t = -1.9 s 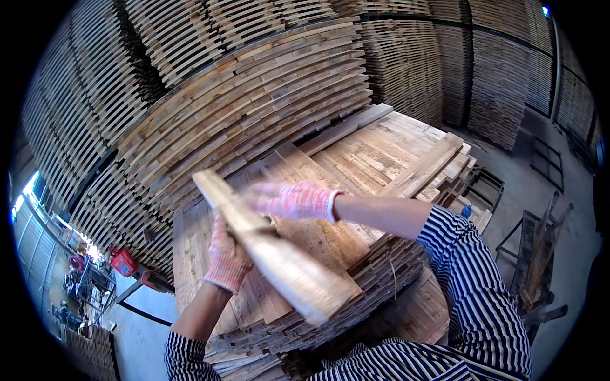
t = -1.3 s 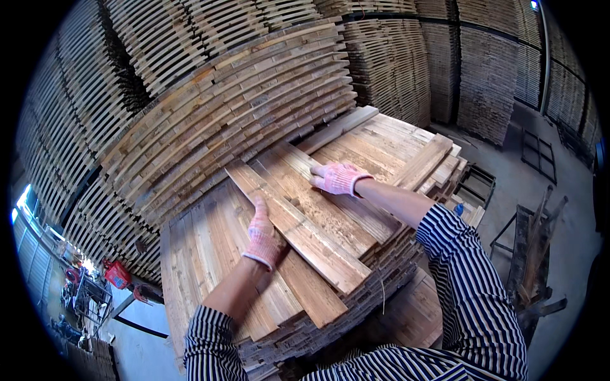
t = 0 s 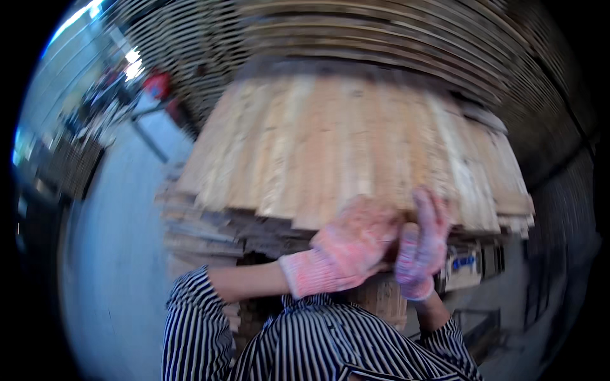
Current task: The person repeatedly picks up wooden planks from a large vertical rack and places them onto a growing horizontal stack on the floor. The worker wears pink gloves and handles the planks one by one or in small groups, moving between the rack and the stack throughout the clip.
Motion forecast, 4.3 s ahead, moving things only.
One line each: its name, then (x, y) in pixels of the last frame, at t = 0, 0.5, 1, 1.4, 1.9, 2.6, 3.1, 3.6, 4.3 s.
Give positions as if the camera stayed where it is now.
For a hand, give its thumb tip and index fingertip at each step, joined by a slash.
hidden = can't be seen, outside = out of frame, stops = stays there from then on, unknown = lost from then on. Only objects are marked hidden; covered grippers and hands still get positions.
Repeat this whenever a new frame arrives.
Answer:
bundle of wooden planks: hidden hidden hidden (207, 330) (206, 328) (224, 325) (217, 324) (223, 316) (193, 320)
left hand: (390, 264)/(400, 227) (279, 287)/(259, 277) (264, 345)/(267, 350) (234, 335)/(230, 350) (234, 337)/(224, 347) (228, 341)/(219, 347) (242, 343)/(239, 344) (240, 333)/(245, 329) (199, 337)/(202, 320)
right hand: (413, 230)/(428, 197) (285, 294)/(276, 285) (258, 312)/(257, 307) (245, 325)/(241, 316) (226, 329)/(220, 310) (233, 315)/(245, 323) (228, 315)/(237, 320) (229, 304)/(233, 311) (200, 315)/(208, 319)

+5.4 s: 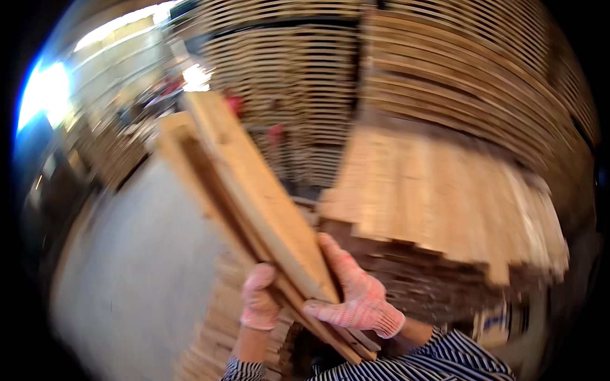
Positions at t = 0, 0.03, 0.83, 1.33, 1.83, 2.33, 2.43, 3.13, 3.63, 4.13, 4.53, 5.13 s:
bundle of wooden planks: (257, 224) (263, 211) (490, 217) (479, 223) (475, 215) (534, 216) (533, 209) (541, 207) (544, 216) (575, 214) (566, 223) hidden
knotted wooden plank: hidden hidden hidden (528, 241) (555, 218) (559, 218) hidden hidden hidden hidden hidden hidden
left hand: (259, 273)/(269, 260) (260, 266)/(270, 249) (498, 164)/(495, 167) (491, 166)/(492, 176) (488, 164)/(490, 175) (530, 173)/(527, 178) (538, 181)/(535, 187) (544, 178)/(540, 191) (545, 193)/(543, 207) (545, 245)/(544, 213) (549, 244)/(548, 216) (494, 300)/(493, 261)
right hand: (305, 315)/(324, 241) (320, 314)/(340, 236) (539, 222)/(542, 208) (521, 220)/(523, 211) (540, 206)/(542, 197) (545, 192)/(536, 184) (549, 202)/(547, 192) (550, 197)/(548, 187) (553, 208)/(552, 211) (566, 222)/(567, 212) (560, 219)/(559, 215) (530, 282)/(537, 262)

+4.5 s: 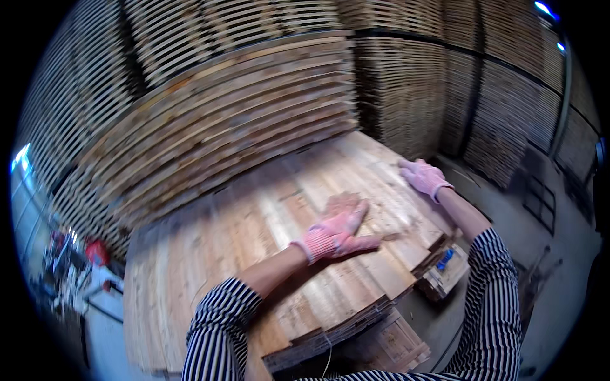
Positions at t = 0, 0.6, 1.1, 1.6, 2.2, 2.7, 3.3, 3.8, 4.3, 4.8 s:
long orange-brown wooden plank: hidden (233, 297) (233, 297) (233, 297) (215, 310) (175, 324) (140, 303) (171, 315) stops
left hand: (378, 242)/(363, 200) outside/(246, 350) outside/(246, 354) outside/(235, 365) (216, 362)/(213, 343) (146, 315)/(174, 305) (125, 297)/(126, 305) (131, 297)/(137, 310) (129, 303)/(133, 306) (167, 320)/(144, 289)
right hand: (402, 172)/(401, 165) (315, 357)/(303, 338) (275, 362)/(266, 345) (258, 375)/(255, 354) (245, 379)/outside outside (392, 161)/(406, 161) (376, 166)/(392, 162) (371, 168)/(384, 164) (197, 277)/(170, 242)

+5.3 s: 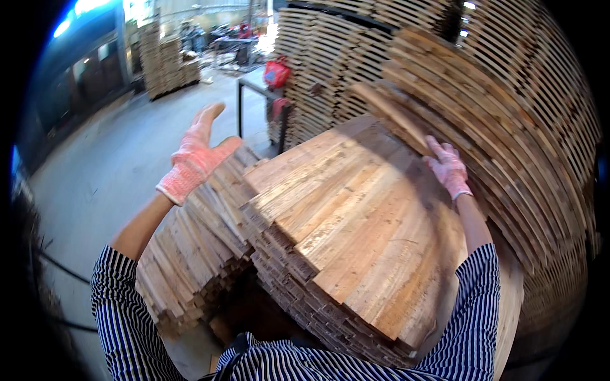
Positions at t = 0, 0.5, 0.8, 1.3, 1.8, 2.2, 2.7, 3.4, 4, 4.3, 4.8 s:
long orange-brown wooden plank: (419, 138) (413, 155) (426, 164) stops
pale-edged wooden plank: hidden hidden hidden hidden hidden hidden hidden hidden (494, 322) (520, 353) (522, 345)
tan wooden plank: hidden hidden hidden hidden (226, 225) (226, 225) (212, 229) (188, 172) (336, 198) (340, 222) (401, 236)
left hand: (238, 143)/(223, 109) (201, 268)/(196, 265) (232, 231)/(231, 227) (241, 254)/(241, 251) (211, 279)/(208, 284) (229, 282)/(230, 287) (224, 251)/(222, 254) (192, 233)/(195, 221) (360, 139)/(384, 160) (373, 175)/(382, 202) (424, 169)/(429, 194)
right hand: (428, 163)/(431, 140) (445, 185)/(449, 166) (504, 281)/(509, 279) (512, 313)/(516, 318) (503, 316)/(524, 312) (314, 329)/(339, 317) (249, 305)/(259, 297) (164, 215)/(190, 190) (469, 324)/(491, 291) (513, 348)/(522, 338) (519, 303)/(520, 293)

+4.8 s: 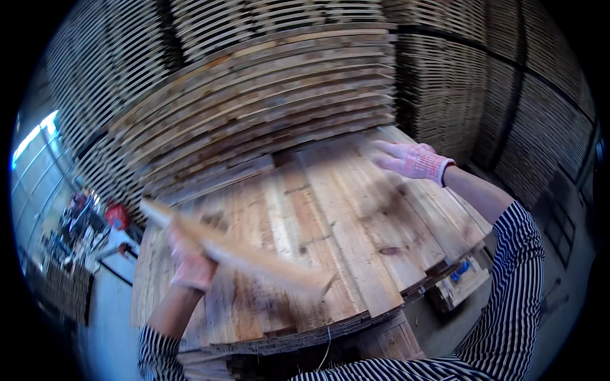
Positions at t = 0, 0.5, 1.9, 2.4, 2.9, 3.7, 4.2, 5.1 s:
tan wooden plank: (234, 250) (280, 173) (317, 154) hidden hidden hidden hidden (335, 150)
small bundle of wooden planks: hidden hidden hidden hidden outside outside (250, 379) outside
left hand: (158, 219)/(191, 218) (187, 182)/(186, 186) (117, 330)/(104, 321) outside (228, 379)/outside outside outside outside
right hand: (371, 167)/(369, 156) (333, 173)/(313, 155) (366, 140)/(347, 130) (339, 295)/(336, 273) outside/(316, 377) outside/(237, 380) outside/(253, 377) outside/(195, 380)

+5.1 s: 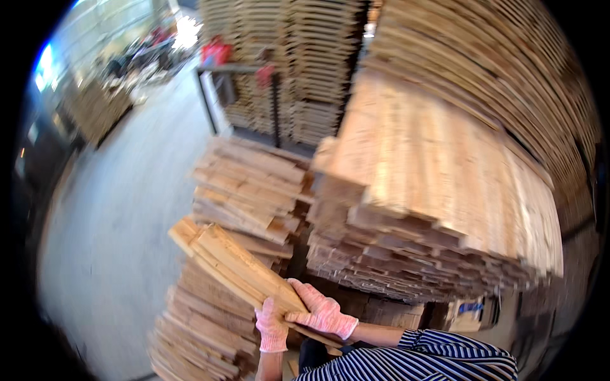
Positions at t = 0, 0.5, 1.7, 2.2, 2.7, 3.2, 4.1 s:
small bundle of wooden planks: (253, 276) (289, 191) (378, 153) (462, 127) hidden hidden hidden
brown wooden plank: hidden (502, 261) (535, 233) (533, 237) (533, 237) hidden hidden
left hand: (265, 299)/(268, 288) (317, 270)/(289, 193) (444, 190)/(440, 145) (557, 144)/(534, 142) (489, 87)/(468, 93) (175, 278)/(163, 269) outside
right hand: (291, 322)/(295, 283) (516, 298)/(532, 252) (542, 251)/(546, 225) (561, 207)/(551, 177) (561, 211)/(563, 199) (547, 244)/(550, 209) (329, 318)/(316, 314)

